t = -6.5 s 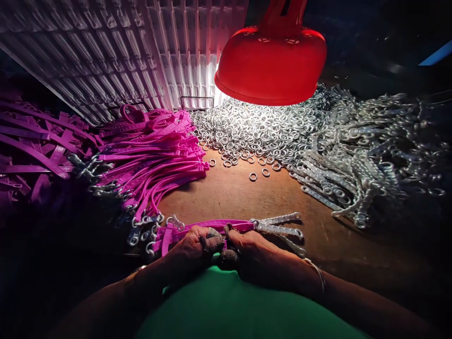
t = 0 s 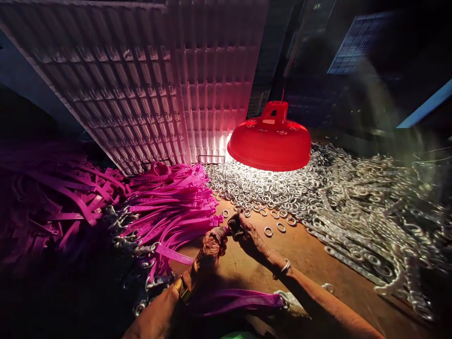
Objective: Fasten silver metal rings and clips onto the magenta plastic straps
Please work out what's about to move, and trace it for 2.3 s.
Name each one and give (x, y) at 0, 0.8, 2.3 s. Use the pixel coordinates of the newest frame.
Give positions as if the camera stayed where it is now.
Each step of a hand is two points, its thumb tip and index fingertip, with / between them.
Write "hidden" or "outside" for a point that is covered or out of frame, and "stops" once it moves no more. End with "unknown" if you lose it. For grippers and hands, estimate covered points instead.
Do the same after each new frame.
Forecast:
magenta plastic strap with silver clip: (177, 256) (173, 265) (177, 316)
silver metal ring: (232, 226) (229, 235) hidden
right hand: (231, 225)/(231, 229) (226, 233)/(219, 230) outside

